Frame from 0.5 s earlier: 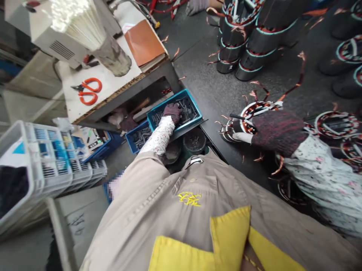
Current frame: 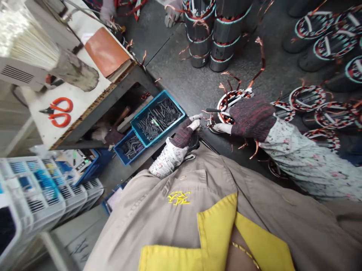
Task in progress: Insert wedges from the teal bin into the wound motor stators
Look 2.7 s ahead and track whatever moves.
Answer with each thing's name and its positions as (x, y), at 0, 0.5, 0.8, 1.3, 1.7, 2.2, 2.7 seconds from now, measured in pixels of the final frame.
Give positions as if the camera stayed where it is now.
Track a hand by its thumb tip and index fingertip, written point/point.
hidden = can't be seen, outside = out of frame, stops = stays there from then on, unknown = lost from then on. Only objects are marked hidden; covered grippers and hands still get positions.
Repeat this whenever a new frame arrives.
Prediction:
thin dark wedge: (202, 118) (214, 117) (209, 117) stops
thin dark wedge: hidden hidden hidden (171, 106) (206, 125) (213, 123) hidden
left hand: (201, 120)/(202, 117) (214, 119)/(216, 116) (177, 113)/(178, 112) (176, 108)/(174, 106) (205, 127)/(206, 125) (209, 126)/(211, 123) unknown

